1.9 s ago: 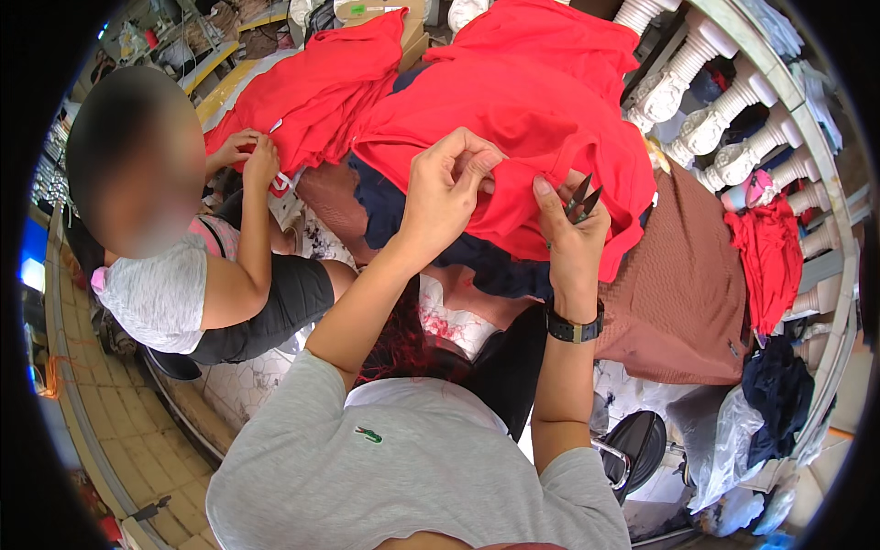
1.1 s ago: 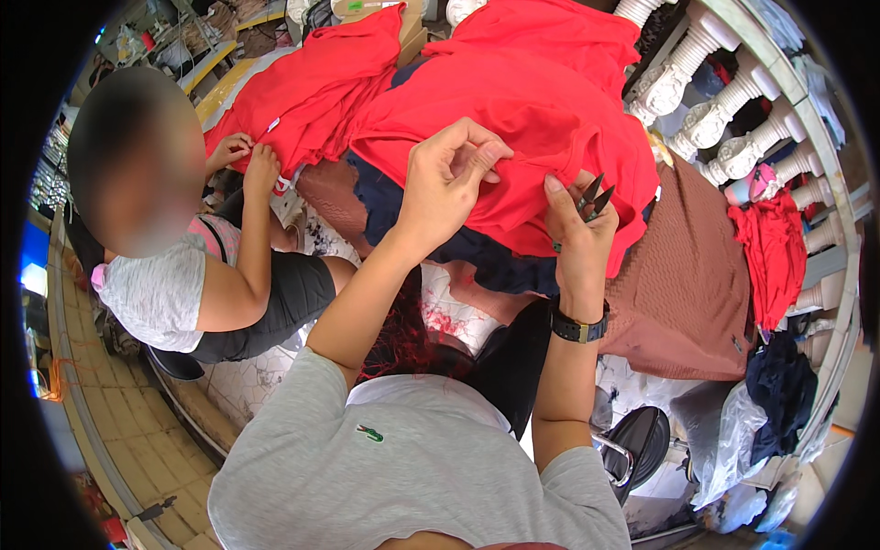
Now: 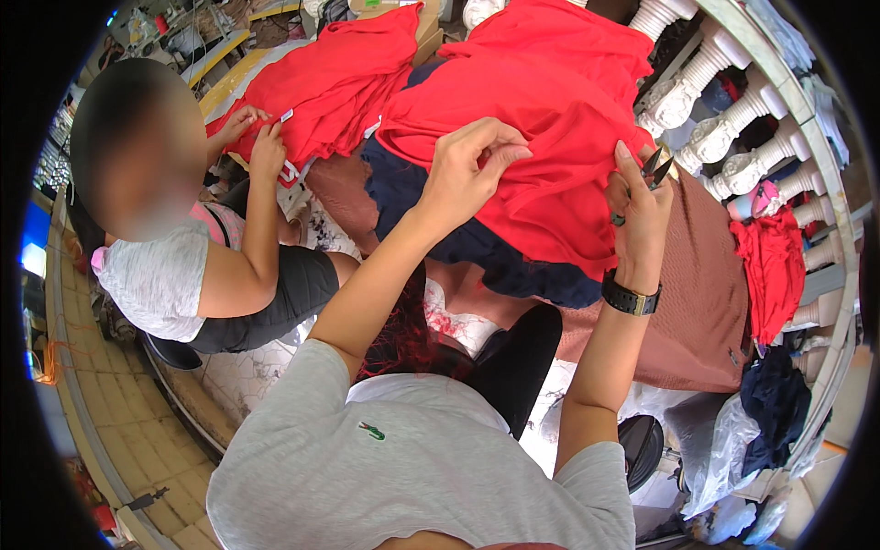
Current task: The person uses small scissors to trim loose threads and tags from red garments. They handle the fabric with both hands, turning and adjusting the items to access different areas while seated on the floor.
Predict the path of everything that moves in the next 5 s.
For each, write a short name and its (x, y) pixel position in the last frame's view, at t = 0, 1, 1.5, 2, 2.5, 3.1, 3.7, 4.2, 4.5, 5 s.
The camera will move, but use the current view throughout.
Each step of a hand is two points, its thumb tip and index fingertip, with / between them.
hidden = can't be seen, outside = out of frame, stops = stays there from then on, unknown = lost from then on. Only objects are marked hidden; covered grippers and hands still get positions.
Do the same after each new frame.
red T-shirt with printed logo: (529, 137) (548, 151) (565, 129) (548, 150) (545, 157) (542, 163) (539, 161) (536, 139) (542, 144) (541, 145)
small black thread snips: (652, 175) (727, 209) (518, 120) (611, 192) (598, 198) (625, 186) (612, 201) (534, 177) (687, 165) (595, 180)
left hand: (522, 148)/(514, 135) (500, 208)/(510, 182) (466, 99)/(445, 83) (483, 142)/(486, 98) (549, 82)/(554, 85) (579, 128)/(580, 124) (568, 98)/(568, 99) (457, 173)/(448, 151) (436, 161)/(462, 132) (514, 125)/(509, 116)
right hand: (621, 148)/(627, 150) (707, 173)/(702, 174) (505, 117)/(508, 105) (573, 200)/(590, 184) (557, 202)/(583, 203) (595, 185)/(616, 163) (578, 203)/(604, 175) (527, 187)/(531, 166) (665, 137)/(671, 130) (558, 165)/(574, 153)

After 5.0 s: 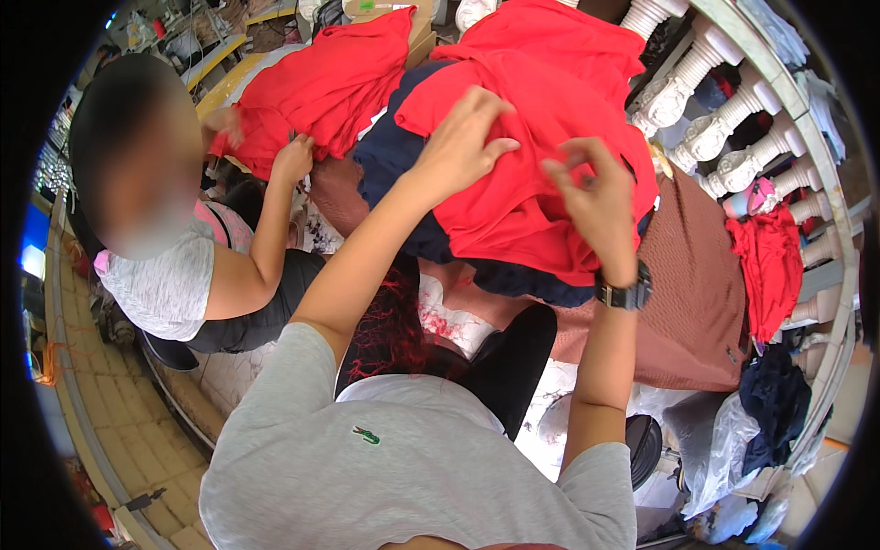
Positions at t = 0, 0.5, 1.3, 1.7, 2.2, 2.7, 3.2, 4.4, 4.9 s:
small black thread snips: (587, 179) (591, 152) (580, 149) (569, 147) (580, 226) (573, 223) (584, 233) (589, 211) (566, 188)
left hand: (507, 125)/(502, 116) (518, 141)/(518, 136) (524, 128)/(524, 136) (519, 141)/(520, 142) (543, 191)/(536, 185) (528, 187)/(534, 177) (538, 194)/(531, 191) (525, 183)/(523, 186) (528, 182)/(529, 187)
right hand: (551, 163)/(566, 152) (561, 141)/(569, 129) (551, 145)/(554, 141) (546, 141)/(552, 135) (559, 209)/(566, 195) (552, 201)/(558, 193) (556, 208)/(563, 207) (564, 190)/(577, 184) (556, 192)/(562, 185)

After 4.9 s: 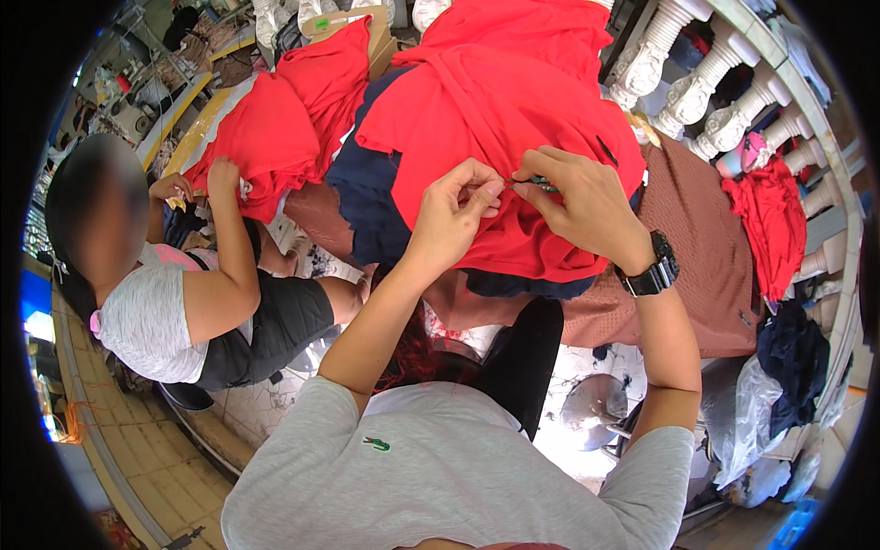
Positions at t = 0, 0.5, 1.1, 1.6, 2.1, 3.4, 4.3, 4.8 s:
small black thread snips: (538, 181) (562, 191) (565, 209) (533, 243) (514, 232) (542, 187) (553, 201) (532, 182)
left hand: (498, 181)/(501, 186) (490, 180)/(494, 186) (500, 189)/(499, 191) (493, 188)/(495, 194) (495, 196)/(494, 200) (500, 169)/(503, 182) (510, 196)/(504, 180) (499, 178)/(498, 179)
right hand: (528, 187)/(533, 179) (531, 184)/(541, 171) (528, 198)/(531, 191) (537, 194)/(506, 226) (513, 195)/(506, 232) (526, 189)/(539, 180) (540, 206)/(535, 172) (528, 188)/(523, 173)

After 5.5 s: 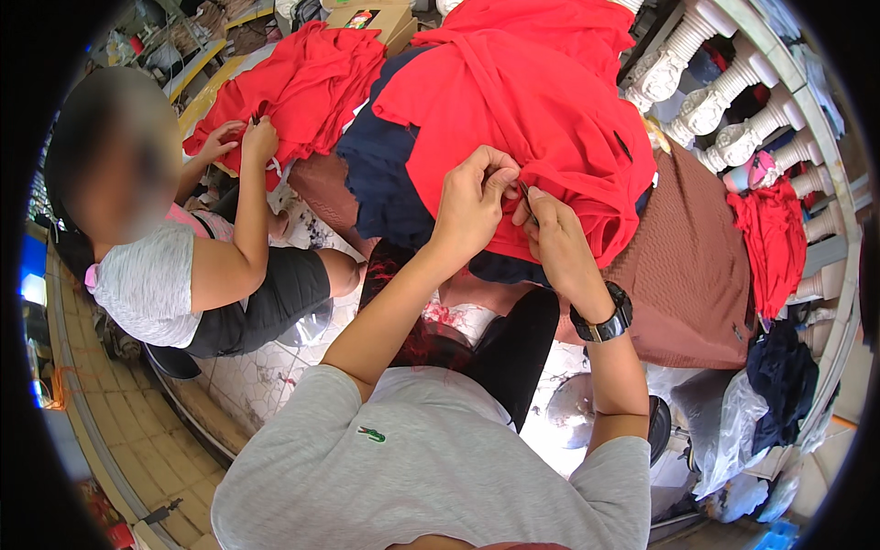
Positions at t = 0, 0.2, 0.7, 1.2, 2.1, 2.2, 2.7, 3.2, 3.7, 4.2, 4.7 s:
small black thread snips: (529, 209) (526, 204) (576, 234) (570, 190) (579, 183) (575, 182) (551, 135) (553, 141) (538, 145) (528, 154) (558, 157)
left hand: (513, 168)/(512, 174) (509, 172)/(508, 179) (483, 255)/(479, 241) (469, 168)/(458, 148) (491, 234)/(487, 213) (502, 193)/(495, 169) (455, 116)/(450, 104) (498, 143)/(495, 139) (495, 126)/(499, 132) (490, 139)/(495, 143) (504, 146)/(501, 131)
right hand: (536, 192)/(522, 225) (533, 185)/(520, 219) (561, 201)/(562, 223) (548, 187)/(544, 173) (550, 181)/(549, 168) (544, 178)/(544, 163) (522, 131)/(521, 134) (528, 140)/(528, 139) (524, 147)/(538, 142) (520, 152)/(533, 144) (531, 150)/(533, 143)

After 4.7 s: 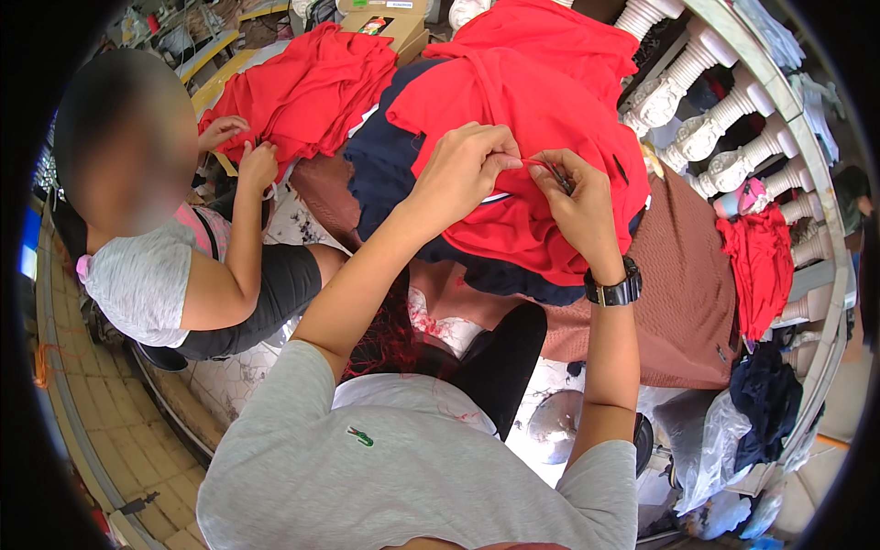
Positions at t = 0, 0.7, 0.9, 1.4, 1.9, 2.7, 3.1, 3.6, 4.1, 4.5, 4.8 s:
small black thread snips: (560, 176) (548, 166) (535, 198) (506, 212) (573, 232) (553, 210) (551, 202) (528, 214) (550, 217) (540, 221) (496, 225)
left hand: (509, 163)/(508, 148) (499, 156)/(497, 162) (497, 157)/(497, 163) (495, 168)/(497, 172) (472, 213)/(464, 181) (458, 181)/(451, 176) (482, 200)/(476, 189) (483, 180)/(482, 180) (490, 240)/(484, 238) (490, 185)/(484, 189) (489, 192)/(483, 199)
right hand: (535, 168)/(537, 161) (527, 152)/(530, 150) (547, 161)/(512, 199) (514, 177)/(492, 202) (580, 187)/(558, 206) (512, 191)/(517, 182) (510, 182)/(525, 174) (502, 191)/(521, 176) (512, 196)/(529, 188) (511, 202)/(518, 199) (504, 213)/(479, 234)

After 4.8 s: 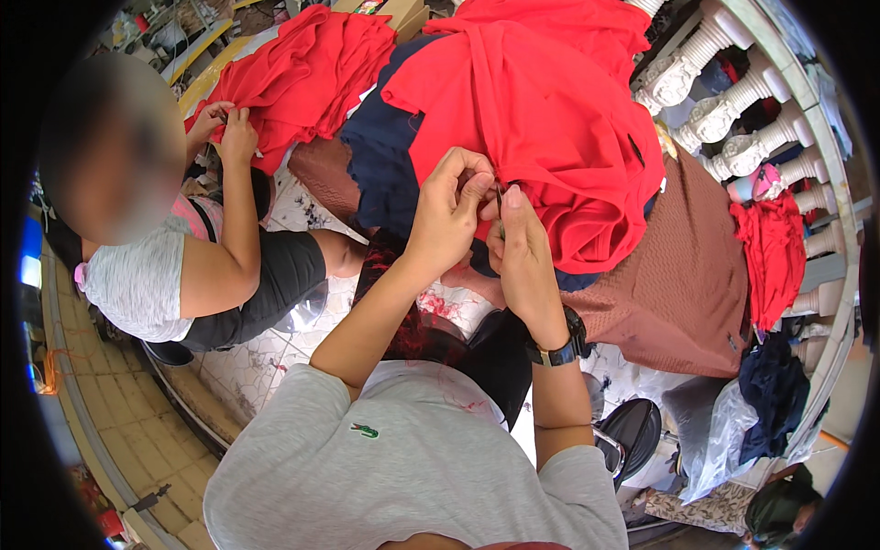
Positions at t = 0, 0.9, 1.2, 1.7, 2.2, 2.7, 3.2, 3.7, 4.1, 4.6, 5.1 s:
red T-shirt with printed logo: (528, 115) (528, 116) (540, 125) (521, 127) (523, 146) (523, 132) (508, 128) (501, 136) (503, 129) (504, 129) (507, 120)
small black thread snips: (502, 209) (558, 227) (558, 234) (659, 230) (643, 281) (645, 231) (606, 181) (602, 180) (602, 178) (600, 181) (568, 143)
left hand: (494, 173)/(488, 180) (455, 269)/(455, 252) (400, 107)/(421, 79) (569, 185)/(586, 142) (366, 57)/(377, 25) (564, 207)/(573, 144) (523, 160)/(541, 117) (514, 108)/(512, 115) (539, 141)/(549, 122) (500, 80)/(506, 96) (499, 113)/(498, 110)
right hand: (510, 196)/(484, 218) (575, 186)/(546, 226) (511, 212)/(528, 218) (647, 213)/(648, 213) (621, 261)/(632, 249) (614, 207)/(620, 193) (577, 169)/(594, 149) (572, 169)/(587, 153) (571, 167)/(586, 153) (571, 169)/(585, 154) (551, 129)/(555, 124)

